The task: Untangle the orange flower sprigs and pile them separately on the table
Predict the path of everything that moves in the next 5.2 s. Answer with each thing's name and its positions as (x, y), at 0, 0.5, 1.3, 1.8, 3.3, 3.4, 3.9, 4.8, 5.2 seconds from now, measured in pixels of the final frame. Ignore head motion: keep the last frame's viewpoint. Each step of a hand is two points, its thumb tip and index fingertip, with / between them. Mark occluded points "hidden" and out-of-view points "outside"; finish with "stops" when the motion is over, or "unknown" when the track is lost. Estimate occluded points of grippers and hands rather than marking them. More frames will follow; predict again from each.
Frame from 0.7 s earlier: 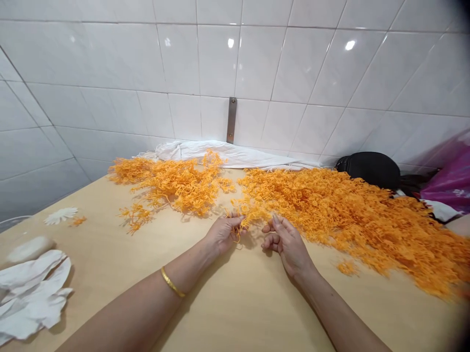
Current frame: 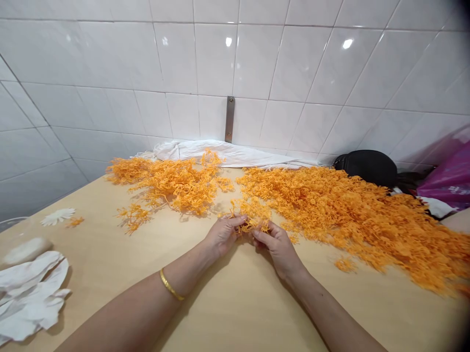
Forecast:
left hand: (249, 218)/(246, 219) (246, 219)/(242, 217) (243, 217)/(243, 214) (241, 215)/(238, 212) (249, 215)/(253, 216) (249, 217)/(251, 216) (252, 229)/(252, 220) (251, 221)/(249, 221) (243, 217)/(245, 219)
right hand: (252, 230)/(254, 231) (268, 217)/(264, 226) (263, 220)/(264, 226) (300, 211)/(304, 213) (259, 230)/(259, 232) (261, 230)/(261, 232) (259, 232)/(259, 229) (256, 227)/(255, 229) (262, 219)/(264, 227)

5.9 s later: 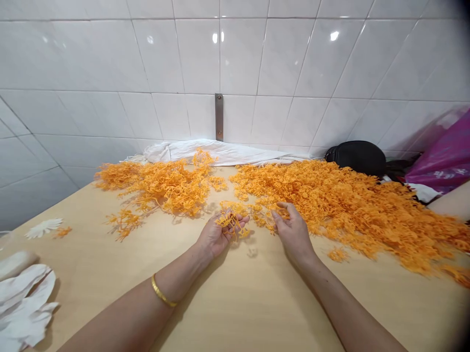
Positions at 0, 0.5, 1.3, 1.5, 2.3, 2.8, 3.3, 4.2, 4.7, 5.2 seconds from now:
small orange flower sprig: (231, 223) (231, 224) (244, 227) (243, 227) (245, 231) (245, 237) (250, 237) (244, 239) (252, 238) (212, 215)
left hand: (233, 214)/(234, 215) (236, 217)/(238, 214) (242, 217)/(247, 217) (240, 216)/(244, 216) (250, 231)/(250, 235) (254, 232)/(250, 239) (256, 238)/(250, 247) (249, 239)/(250, 246) (254, 252)/(263, 249) (222, 214)/(233, 209)
right hand: (273, 211)/(274, 207) (244, 234)/(240, 229) (255, 215)/(259, 223) (251, 217)/(255, 224) (253, 225)/(257, 232) (287, 203)/(286, 203) (253, 225)/(254, 232) (276, 211)/(273, 215) (261, 220)/(259, 225) (264, 224)/(254, 224)

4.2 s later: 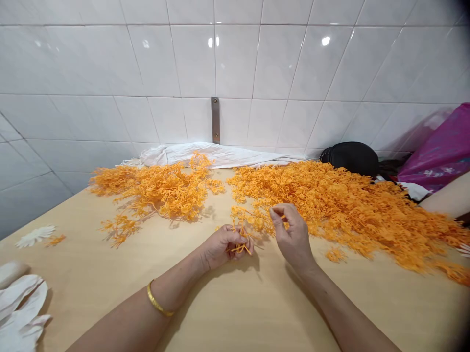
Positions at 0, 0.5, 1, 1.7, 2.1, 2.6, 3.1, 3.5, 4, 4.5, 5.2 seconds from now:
small orange flower sprig: (242, 242) (250, 241) (209, 219) hidden hidden hidden hidden hidden hidden hidden hidden
branching orange flower sprig: hidden hidden hidden (234, 239) (248, 226) (258, 214) (246, 210) (247, 207) (247, 213) (242, 213) (246, 216)
left hand: (247, 242)/(248, 249) (252, 255)/(261, 252) (220, 217)/(231, 212) (248, 204)/(245, 206) (253, 194)/(251, 199) (263, 187)/(258, 191) (246, 175)/(241, 189) (247, 177)/(245, 189) (239, 182)/(241, 189) (233, 180)/(235, 189) (234, 185)/(235, 189)
right hand: (273, 213)/(270, 217) (259, 222)/(256, 227) (261, 226)/(252, 226) (255, 233)/(245, 241) (275, 220)/(263, 218) (265, 178)/(260, 184) (282, 177)/(279, 185) (249, 188)/(248, 190) (266, 184)/(267, 196) (248, 191)/(252, 202) (251, 193)/(255, 200)

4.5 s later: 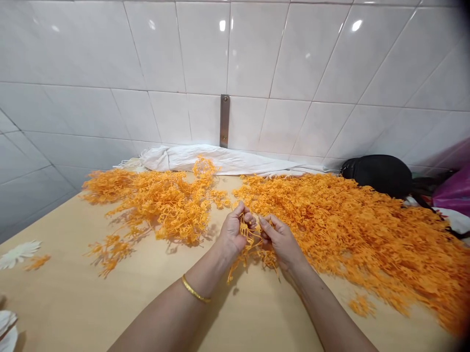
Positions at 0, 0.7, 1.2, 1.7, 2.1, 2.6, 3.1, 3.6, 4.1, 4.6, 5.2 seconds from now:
branching orange flower sprig: (251, 245) (255, 248) (258, 262) (256, 261) (267, 258) (262, 257) (263, 255) (263, 258) (255, 248) (262, 243) (255, 239)
left hand: (242, 200)/(244, 212) (242, 205)/(243, 212) (251, 217)/(252, 221) (253, 211)/(254, 216) (265, 215)/(266, 219) (256, 212)/(261, 212) (251, 211)/(256, 211) (259, 211)/(263, 218) (242, 207)/(243, 211) (252, 202)/(255, 208) (244, 196)/(250, 200)
right hand: (260, 220)/(264, 231) (262, 220)/(267, 227) (276, 211)/(280, 210) (253, 232)/(245, 232) (271, 214)/(269, 224) (263, 218)/(261, 223) (270, 213)/(263, 216) (274, 218)/(273, 227) (282, 214)/(278, 202) (271, 216)/(271, 225) (261, 226)/(259, 226)

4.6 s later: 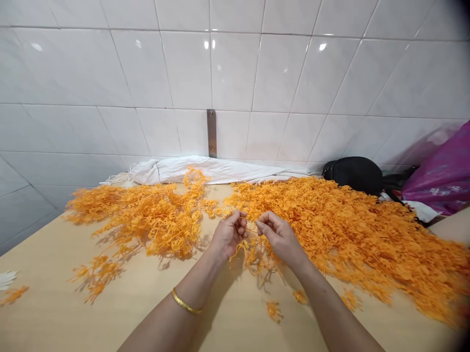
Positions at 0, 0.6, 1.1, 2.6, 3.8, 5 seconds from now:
branching orange flower sprig: (253, 248) (246, 245) (254, 257) (259, 270) (233, 250) (257, 244)
left hand: (241, 209)/(245, 215) (233, 204)/(239, 208) (262, 224)/(254, 228) (271, 234)/(257, 252) (241, 198)/(229, 224) (254, 182)/(270, 207)
right hand: (259, 221)/(259, 230) (250, 232)/(249, 231) (256, 221)/(259, 231) (294, 207)/(298, 219) (348, 193)/(348, 215) (260, 270)/(260, 266)

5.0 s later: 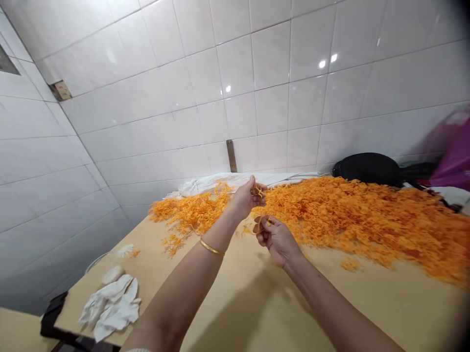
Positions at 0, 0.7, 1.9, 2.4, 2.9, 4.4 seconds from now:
branching orange flower sprig: (258, 207) (295, 247) (294, 188) hidden hidden hidden
large orange flower sprig: hidden hidden hidden hidden (213, 200) (216, 188)
left hand: (253, 176)/(263, 187) (272, 237)/(286, 248) (286, 180)/(294, 179) unknown
right hand: (259, 217)/(262, 221) (293, 232)/(293, 235) (270, 279)/(270, 274) (279, 268)/(277, 269) unknown

